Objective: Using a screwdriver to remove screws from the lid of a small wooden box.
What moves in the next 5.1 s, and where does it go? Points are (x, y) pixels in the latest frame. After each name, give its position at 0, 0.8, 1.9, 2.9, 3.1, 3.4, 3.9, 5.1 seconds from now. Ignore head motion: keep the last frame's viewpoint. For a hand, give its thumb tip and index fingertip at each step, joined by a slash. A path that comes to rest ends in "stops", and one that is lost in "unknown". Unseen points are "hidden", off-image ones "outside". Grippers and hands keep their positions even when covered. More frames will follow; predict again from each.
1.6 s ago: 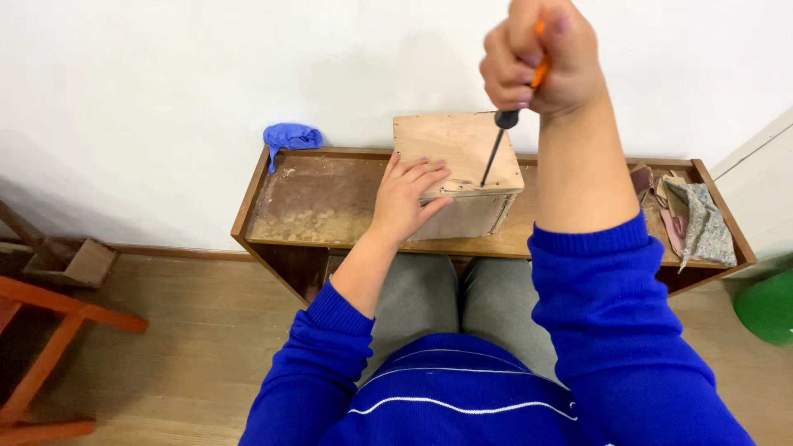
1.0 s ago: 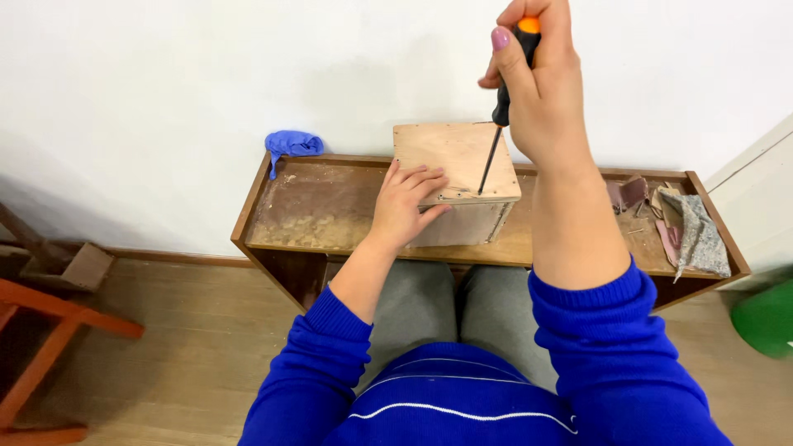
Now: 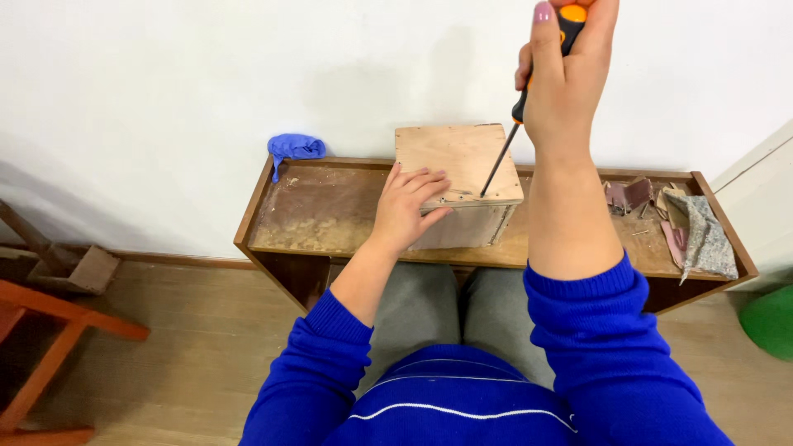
black and orange screwdriver: (523, 105) (527, 106) (502, 122) (513, 121) (500, 117) (516, 101) (516, 125) (503, 103)
left hand: (451, 208)/(449, 184) (453, 209)/(449, 183) (452, 208)/(449, 184) (452, 208)/(448, 183) (451, 208)/(449, 183) (452, 209)/(449, 184) (453, 209)/(451, 185) (558, 1)/(525, 36)
right hand: (548, 6)/(557, 5) (563, 15)/outside (503, 41)/(517, 71) (564, 39)/(548, 59) (510, 42)/(509, 59) (526, 10)/outside (562, 44)/(547, 69) (510, 130)/(489, 145)

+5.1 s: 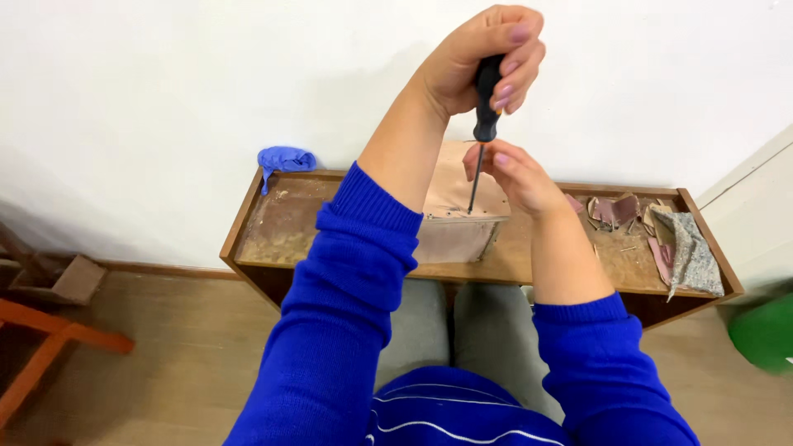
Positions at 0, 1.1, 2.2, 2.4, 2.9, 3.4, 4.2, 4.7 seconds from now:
black and orange screwdriver: (486, 128) (510, 134) (521, 115) (523, 111) (494, 101) (514, 111) (497, 113) (514, 115)
left hand: (535, 31)/(505, 63) (585, 58)/(582, 85) (624, 57)/(586, 85) (607, 40)/(571, 73) (540, 16)/(519, 48) (575, 36)/(573, 56) (551, 29)/(524, 64) (590, 40)/(554, 76)
right hand: (494, 153)/(474, 167) (440, 144)/(438, 150) (480, 152)/(483, 152) (474, 140)/(490, 138) (452, 143)/(481, 150) (465, 140)/(475, 123) (459, 142)/(480, 148) (457, 139)/(485, 144)

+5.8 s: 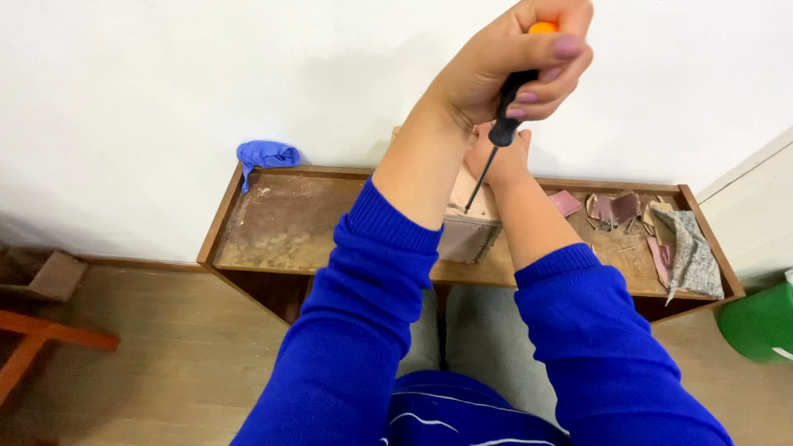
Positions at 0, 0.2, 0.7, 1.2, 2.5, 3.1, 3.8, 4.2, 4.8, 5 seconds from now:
black and orange screwdriver: (507, 124) (509, 120) (498, 124) (521, 29) (509, 111) (518, 121) (502, 108) (497, 120) (495, 133) (494, 130)
left hand: (576, 47)/(540, 66) (607, 28)/(554, 70) (575, 48)/(539, 74) (559, 7)/(540, 57) (576, 22)/(537, 50) (595, 48)/(583, 70) (549, 16)/(547, 25) (536, 70)/(539, 32) (534, 39)/(521, 46) (514, 91)/(529, 62)
right hand: (471, 136)/(476, 141) (480, 149)/(483, 154) (454, 135)/(475, 139) (488, 129)/(485, 128) (459, 133)/(473, 147) (456, 134)/(475, 146) (483, 148)/(477, 130) (459, 137)/(474, 135) stops

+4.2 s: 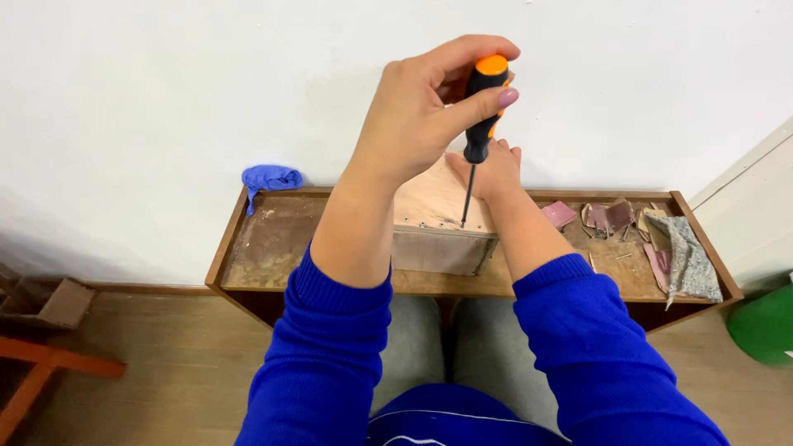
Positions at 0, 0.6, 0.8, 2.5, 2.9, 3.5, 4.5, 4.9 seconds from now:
black and orange screwdriver: (478, 140) (480, 151) (479, 148) (460, 134) (466, 131) (468, 126) (465, 125) (458, 123)
small dark screw: (463, 223) (463, 223) (463, 223) (463, 223) (463, 223) (463, 223) (458, 217) (455, 208)
left hand: (509, 94)/(510, 62) (510, 66)/(498, 72) (494, 113)/(506, 87) (493, 73)/(453, 81) (492, 78)/(477, 79) (502, 64)/(480, 66) (502, 80)/(469, 65) (498, 70)/(456, 60)
right hand: (452, 154)/(466, 152) (453, 153)/(469, 152) (449, 152)/(465, 152) (444, 151)/(466, 152) (445, 151)/(465, 155) (445, 149)/(467, 154) (459, 205)/(453, 210) (453, 216)/(459, 208)

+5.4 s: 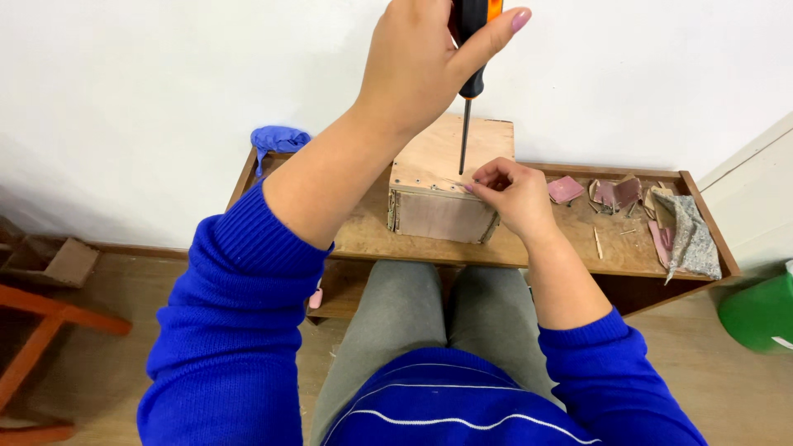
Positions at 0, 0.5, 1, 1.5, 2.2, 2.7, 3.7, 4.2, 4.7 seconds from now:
black and orange screwdriver: (471, 83) (475, 101) (462, 133) (416, 231) (419, 232) (418, 236) (414, 113) (440, 107) (448, 109)
small dark screw: (462, 185) (463, 185) (459, 186) hidden hidden hidden hidden (556, 217) (556, 217)
left hand: (518, 16)/(470, 24) (529, 50)/(487, 35) (517, 84)/(485, 56) (474, 193)/(456, 180) (474, 193)/(460, 186) (470, 200)/(457, 187) (430, 42)/(412, 53) (456, 40)/(440, 23) (472, 41)/(453, 40)
right hand: (466, 188)/(478, 185) (471, 186)/(479, 187) (467, 186)/(480, 190) (472, 187)/(473, 183) (488, 173)/(481, 166) (549, 206)/(553, 205) (524, 174)/(525, 164) (467, 205)/(471, 173) (466, 205)/(471, 173)

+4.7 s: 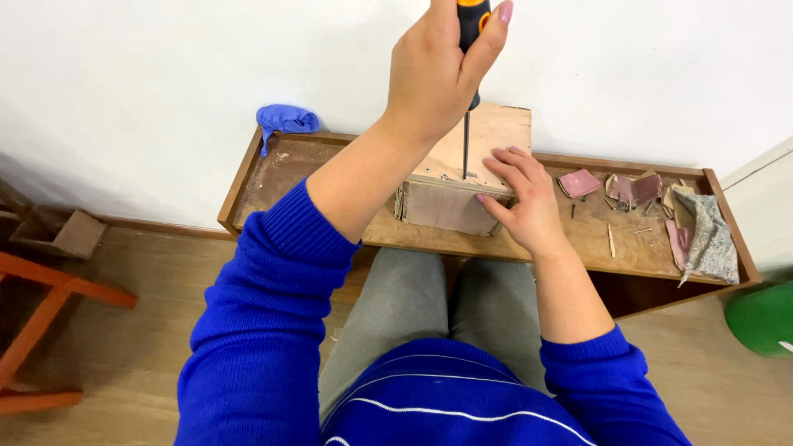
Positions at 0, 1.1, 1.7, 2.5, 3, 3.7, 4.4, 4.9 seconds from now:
black and orange screwdriver: (470, 92) (507, 115) (498, 106) (503, 87) (495, 92) (490, 92) (504, 94) (501, 93)
left hand: (502, 16)/(479, 14) (564, 59)/(538, 21) (541, 54)/(551, 14) (517, 23)/outside (549, 28)/(510, 8) (537, 11)/(520, 4) (566, 39)/outside (551, 39)/outside
right hand: (479, 194)/(486, 161) (479, 144)/(502, 98) (474, 91)/(488, 87) (543, 43)/(488, 33) (484, 69)/(506, 37) (485, 76)/(519, 44) (510, 57)/(520, 42) (494, 78)/(538, 62)

